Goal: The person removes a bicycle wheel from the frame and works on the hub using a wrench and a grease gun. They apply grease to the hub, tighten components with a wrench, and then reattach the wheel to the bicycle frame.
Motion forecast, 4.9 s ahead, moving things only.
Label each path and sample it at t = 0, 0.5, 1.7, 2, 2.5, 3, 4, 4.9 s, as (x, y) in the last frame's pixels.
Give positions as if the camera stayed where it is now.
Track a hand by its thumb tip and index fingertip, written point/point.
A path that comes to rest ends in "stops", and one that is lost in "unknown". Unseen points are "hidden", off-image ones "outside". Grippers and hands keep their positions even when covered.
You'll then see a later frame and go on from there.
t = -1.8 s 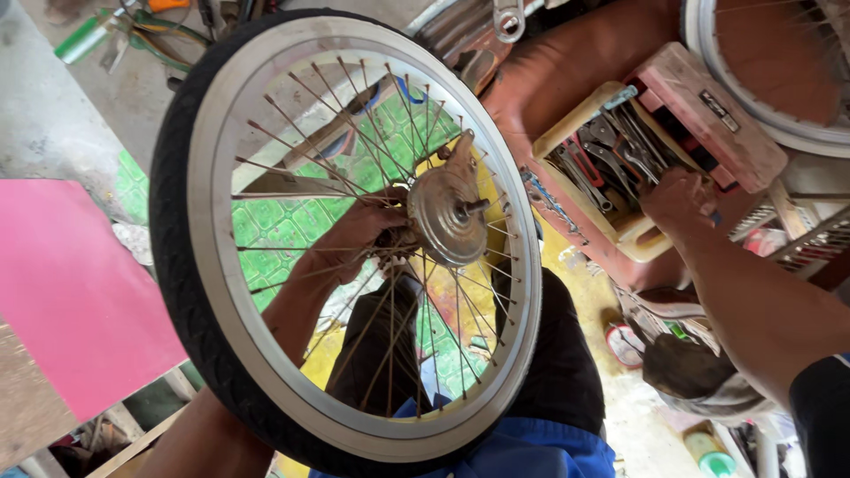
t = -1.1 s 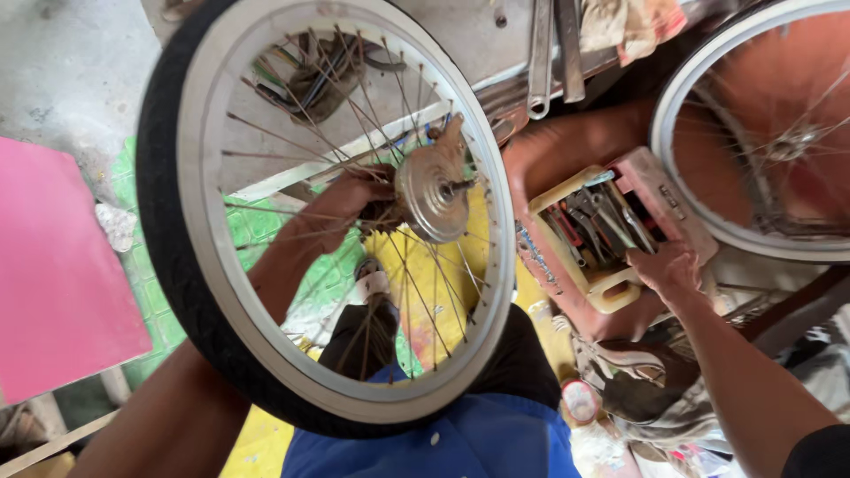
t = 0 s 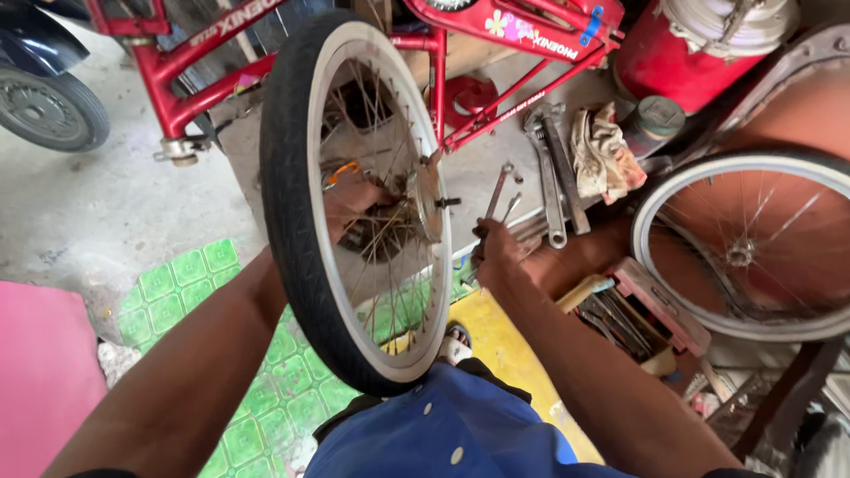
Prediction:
bicycle wheel with drum brake hub: (361, 203) (341, 194) (298, 183) (296, 182) (296, 183) (297, 185) (298, 187) (291, 189)
slim combination wrench: (497, 195) (487, 192) (464, 182) stops
silver combination wrench: (507, 215) (492, 210) (433, 231) (425, 224) (425, 224) (437, 226) (478, 207) (478, 207)
left hand: (406, 190)/(403, 202) (380, 185)/(384, 185) (290, 191)/(317, 178) (302, 181)/(328, 171) (302, 177)/(329, 169) (303, 175)/(329, 167) (306, 174)/(328, 169) (287, 189)/(318, 181)
right hand: (477, 210)/(479, 225) (466, 208)/(465, 220) (426, 234)/(429, 221) (414, 223)/(415, 207) (412, 227)/(413, 212) (433, 230)/(436, 222) (481, 212)/(488, 203) (447, 200)/(447, 196)

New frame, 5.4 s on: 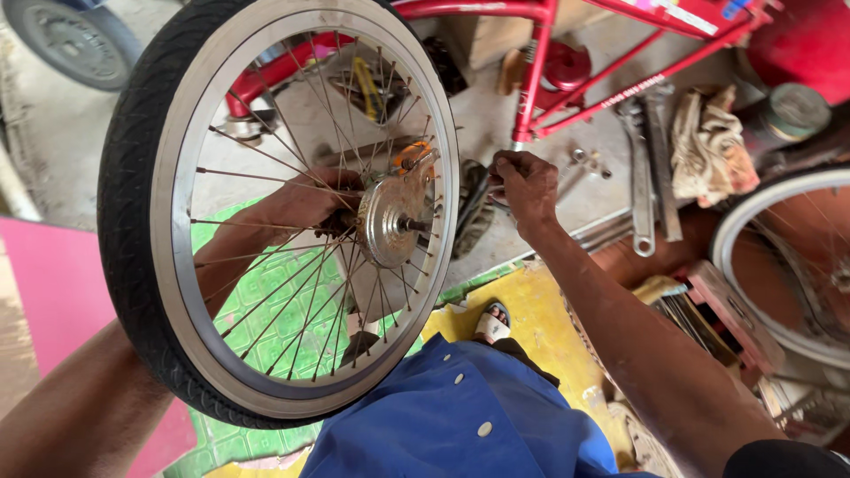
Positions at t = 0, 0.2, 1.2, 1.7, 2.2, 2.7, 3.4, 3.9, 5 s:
bicycle wheel with drum brake hub: (283, 206) (252, 221) (232, 259) (228, 265) (202, 256) (197, 253) (199, 252) (211, 256) (229, 267)
left hand: (374, 196)/(383, 199) (328, 205)/(330, 218) (299, 226)/(302, 239) (289, 234)/(294, 228) (218, 243)/(263, 226) (210, 241)/(262, 217) (179, 256)/(251, 222) (231, 238)/(277, 216) (295, 240)/(297, 250)
right hand: (500, 158)/(495, 155) (455, 148)/(450, 145) (388, 89)/(383, 65) (390, 104)/(384, 70) (371, 105)/(376, 101) (348, 109)/(377, 92) (365, 112)/(376, 69) (366, 96)/(371, 73) (369, 84)/(376, 71)

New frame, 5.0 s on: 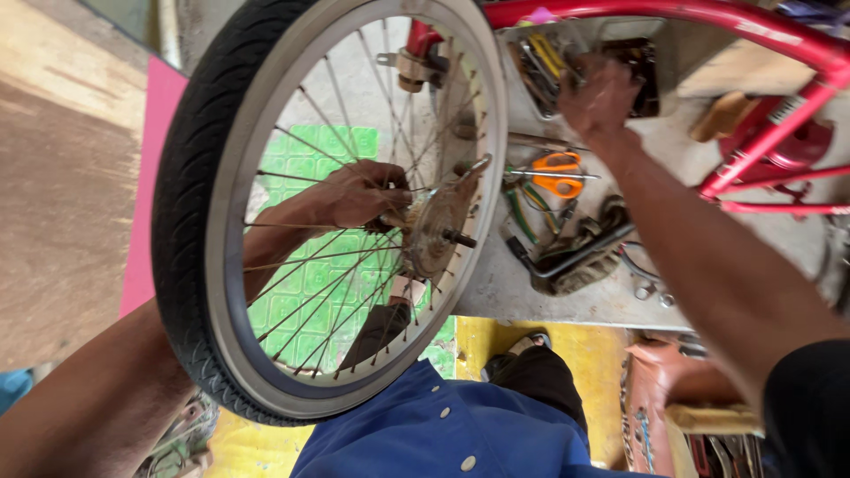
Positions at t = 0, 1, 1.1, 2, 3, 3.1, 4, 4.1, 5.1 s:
bicycle wheel with drum brake hub: (332, 198) (476, 130) (494, 108) (574, 66) (572, 55) (581, 53) (584, 199) stops
left hand: (405, 199)/(401, 209) (570, 173)/(581, 171) (574, 158)/(579, 155) (638, 115)/(631, 129) outside outside (685, 345)/(733, 312) (682, 366)/(733, 334) (673, 455)/(708, 430)
right hand: (555, 62)/(570, 49) (648, 265)/(651, 258) (659, 279)/(662, 273) (608, 214)/(669, 200) (619, 151)/(623, 154) (614, 139)/(624, 141) (689, 391)/(690, 394) (696, 409)/(696, 411) (677, 464)/(671, 463)

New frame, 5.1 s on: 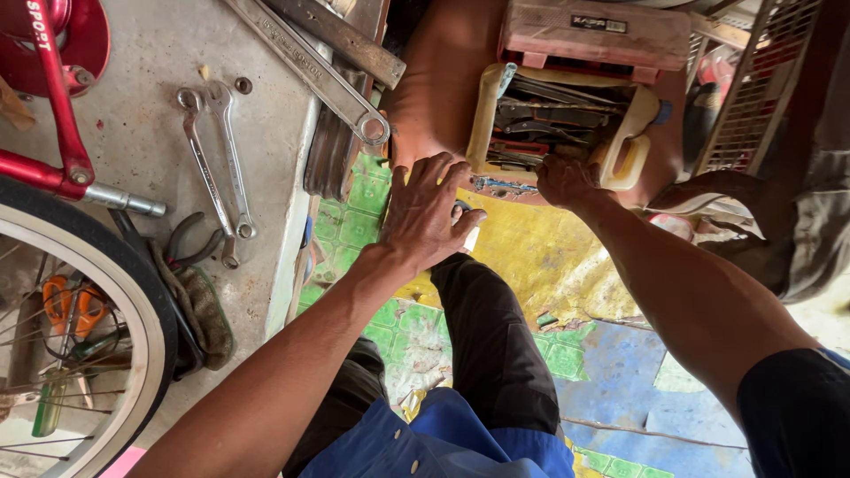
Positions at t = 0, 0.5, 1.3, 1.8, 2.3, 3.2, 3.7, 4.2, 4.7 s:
bicycle wheel with drum brake hub: (53, 339) (53, 339) (53, 339) (53, 339) (53, 339) (53, 339) (53, 339) outside outside
wide-jawed silver wrench: hidden hidden hidden (545, 127) (569, 130) outside outside outside outside
left hand: (479, 218)/(463, 167) (476, 223)/(464, 178) (466, 229)/(455, 187) (465, 221)/(453, 181) (450, 205)/(440, 159) outside/(11, 302) outside outside outside
right hand: (534, 162)/(539, 160) (531, 153)/(539, 152) (516, 161)/(530, 143) (529, 143)/(517, 133) (555, 134)/(576, 126) outside/(8, 321) outside/(5, 275) outside outside

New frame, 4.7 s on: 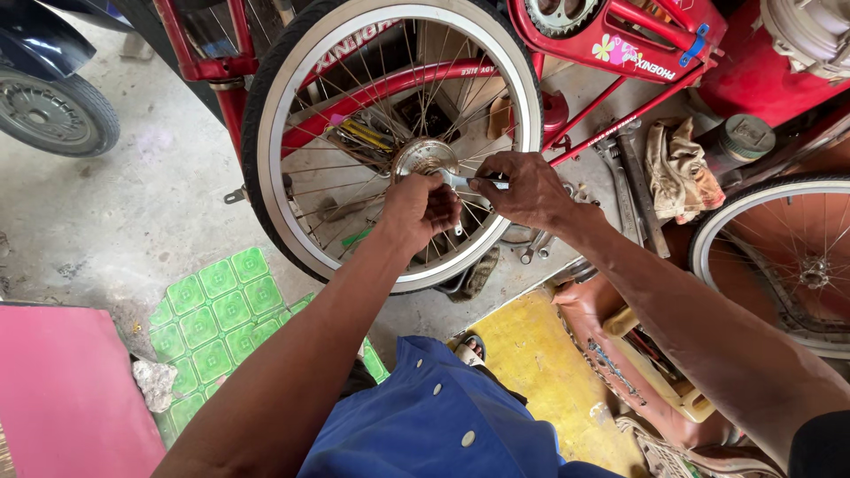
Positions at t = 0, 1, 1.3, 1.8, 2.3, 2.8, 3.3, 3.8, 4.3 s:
wide-jawed silver wrench: (486, 183) (460, 212) (489, 194) (481, 173) (469, 205) (484, 196) (481, 183) (485, 168) (476, 166)
left hand: (439, 175)/(445, 185) (434, 177)/(443, 182) (430, 178)/(448, 179) (436, 178)/(444, 175) (436, 179)/(444, 178) (435, 180)/(447, 184) (423, 188)/(424, 189) (436, 182)/(450, 187) (437, 173)/(445, 173)
right hand: (475, 185)/(482, 181) (453, 220)/(449, 223) (478, 189)/(477, 187) (469, 176)/(467, 175) (458, 198)/(458, 211) (471, 198)/(476, 195) (472, 183)/(476, 189) (471, 177)/(477, 174) (460, 177)/(467, 168)

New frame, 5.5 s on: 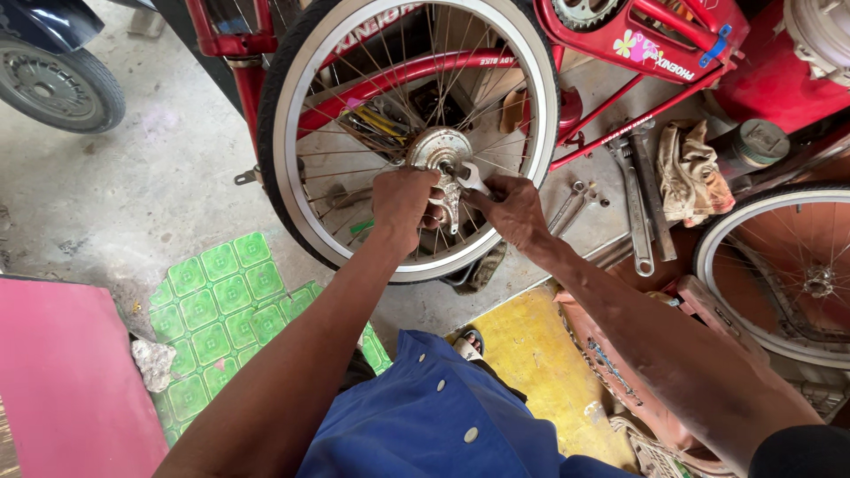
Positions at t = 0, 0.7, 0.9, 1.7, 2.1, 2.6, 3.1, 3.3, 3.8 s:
wide-jawed silver wrench: (487, 193) (489, 177) (548, 191) (551, 227) (547, 224) (547, 222) (547, 222) (547, 222) hidden
left hand: (437, 175)/(439, 181) (453, 171)/(443, 166) (456, 174)/(442, 170) (454, 181)/(443, 169) (440, 175)/(434, 166) (439, 186)/(428, 165) (493, 201)/(469, 170) (557, 258)/(531, 228) outside
right hand: (465, 193)/(472, 192) (471, 187)/(470, 182) (526, 195)/(525, 198) (541, 207)/(535, 206) (530, 200)/(526, 203) (537, 196)/(532, 195) (579, 240)/(573, 236) (610, 282)/(605, 274) outside

